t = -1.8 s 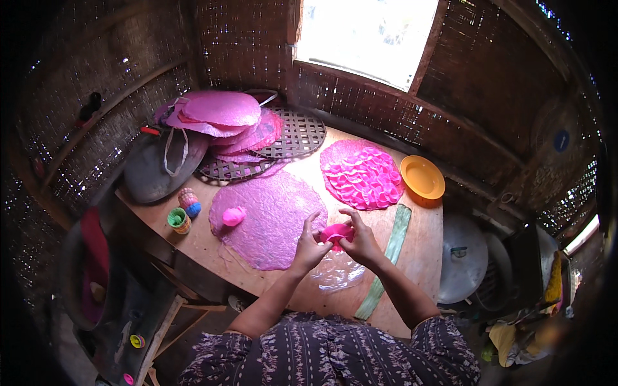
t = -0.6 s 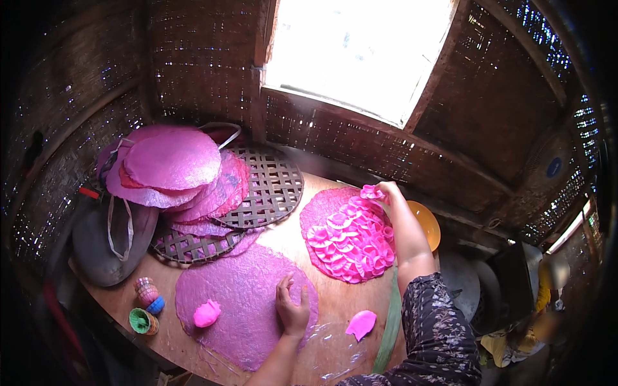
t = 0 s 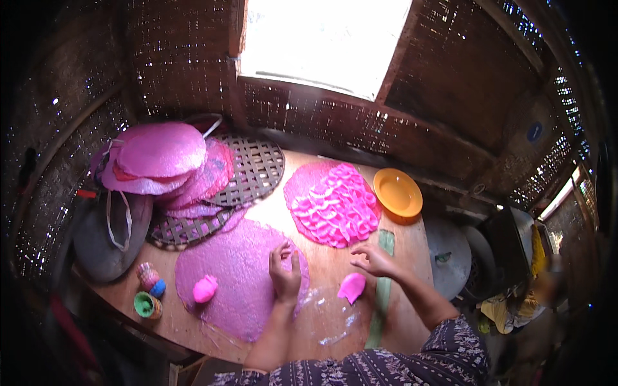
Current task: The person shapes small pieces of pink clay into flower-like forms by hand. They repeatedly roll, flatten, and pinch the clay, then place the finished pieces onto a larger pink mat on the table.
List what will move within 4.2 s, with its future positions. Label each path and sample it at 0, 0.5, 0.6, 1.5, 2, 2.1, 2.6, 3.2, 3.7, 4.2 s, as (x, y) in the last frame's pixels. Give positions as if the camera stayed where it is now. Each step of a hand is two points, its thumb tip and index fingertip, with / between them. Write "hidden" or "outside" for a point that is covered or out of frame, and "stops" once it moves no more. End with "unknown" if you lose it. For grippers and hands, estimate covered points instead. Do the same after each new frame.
pink clay piece (ruffled flower): (351, 287) (373, 271) (383, 272) (382, 318) (380, 309) (381, 297) (387, 262) (382, 291) (388, 267) (404, 291)
clear plastic sheet: (331, 315) (331, 315) (334, 317) (362, 343) (364, 318) (366, 307) (373, 275) (378, 315) (394, 301) (421, 365)
left hand: (299, 253)/(289, 242) (327, 293)/(320, 291) (325, 290)/(318, 290) (371, 363)/(373, 351) (371, 374)/(369, 354) (370, 375)/(368, 355) (369, 373)/(367, 354) (370, 374)/(367, 356) (375, 348)/(367, 330) (343, 285)/(335, 263)
right hand: (351, 263)/(353, 254) (375, 263)/(374, 256) (392, 256)/(378, 256) (372, 318)/(379, 304) (370, 317)/(385, 291) (371, 304)/(386, 279) (374, 260)/(389, 238) (370, 291)/(384, 269) (375, 264)/(389, 243) (398, 280)/(404, 274)

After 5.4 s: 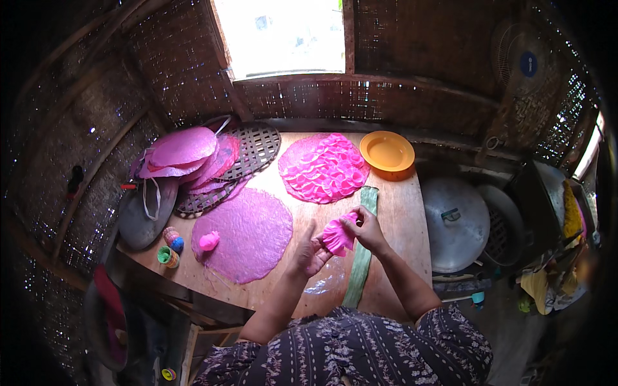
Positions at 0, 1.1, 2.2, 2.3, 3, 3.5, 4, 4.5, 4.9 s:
pink clay piece (ruffled flower): (338, 234) (315, 240) (314, 238) (314, 241) (267, 208) stops
pink clay piece (small flower cup): hidden hidden hidden (347, 243) (347, 235) (348, 231) (316, 260) (313, 281) (310, 299)
left hand: (312, 222)/(337, 230) (283, 229)/(307, 228) (311, 246)/(297, 227) (309, 247)/(294, 225) (286, 248)/(278, 236) (282, 246)/(283, 236) (280, 233)/(298, 221) (310, 284)/(342, 268) (304, 261)/(335, 263)
right hand: (341, 219)/(346, 215) (332, 224)/(326, 223) (325, 227)/(320, 225) (323, 229)/(319, 226) (282, 198)/(272, 195) (345, 222)/(345, 213) (324, 261)/(316, 249) (283, 368)/(250, 330) (290, 282)/(273, 257)

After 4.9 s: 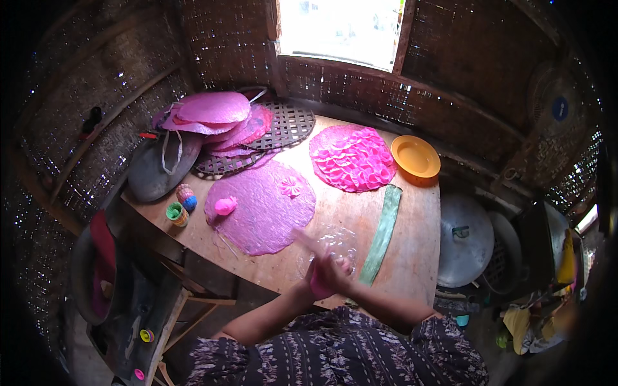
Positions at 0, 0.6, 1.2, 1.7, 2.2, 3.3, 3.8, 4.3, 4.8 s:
pink clay piece (small flower cup): (321, 283) (304, 251) (387, 256) (375, 266) (390, 223) (363, 215) (330, 217) (333, 213) (338, 212)
clear plastic sheet: (333, 248) hidden hidden (359, 262) (375, 230) (330, 261) stops
left hand: (320, 244)/(348, 252) (291, 224)/(316, 219) (363, 277)/(366, 274) (358, 307)/(360, 298) (357, 310)/(354, 302) (353, 215)/(356, 213) (322, 209)/(329, 208) (336, 215)/(334, 207) (340, 217)/(336, 203)
right hand: (314, 260)/(296, 233) (354, 227)/(342, 221) (383, 252)/(382, 250) (363, 276)/(387, 256) (380, 226)/(402, 210) (370, 204)/(368, 208) (351, 212)/(351, 209) (343, 214)/(344, 204) (343, 212)/(344, 206)

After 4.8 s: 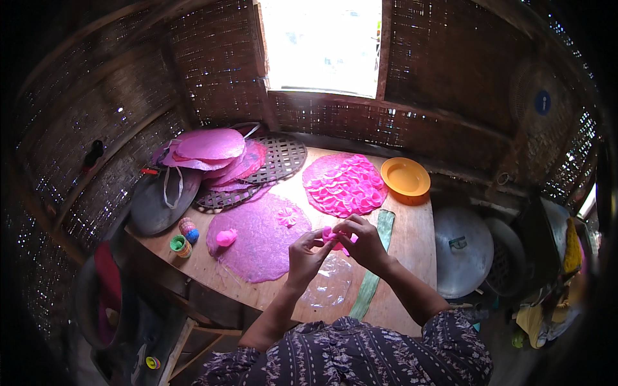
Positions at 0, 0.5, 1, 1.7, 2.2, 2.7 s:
pink clay piece (ruffled flower): (287, 217) (287, 217) (287, 217) (287, 217) (287, 217) (287, 230)
pink clay piece (small flower cup): (331, 236) (329, 242) (317, 239) (307, 232) (292, 217) (291, 231)
left hand: (334, 241)/(328, 228) (322, 244)/(329, 234) (314, 246)/(315, 238) (283, 245)/(291, 244) (272, 248)/(272, 242) (278, 226)/(290, 227)
right hand: (335, 236)/(336, 231) (329, 238)/(327, 233) (335, 239)/(317, 229) (324, 228)/(309, 234) (309, 220)/(292, 219) (313, 230)/(291, 228)

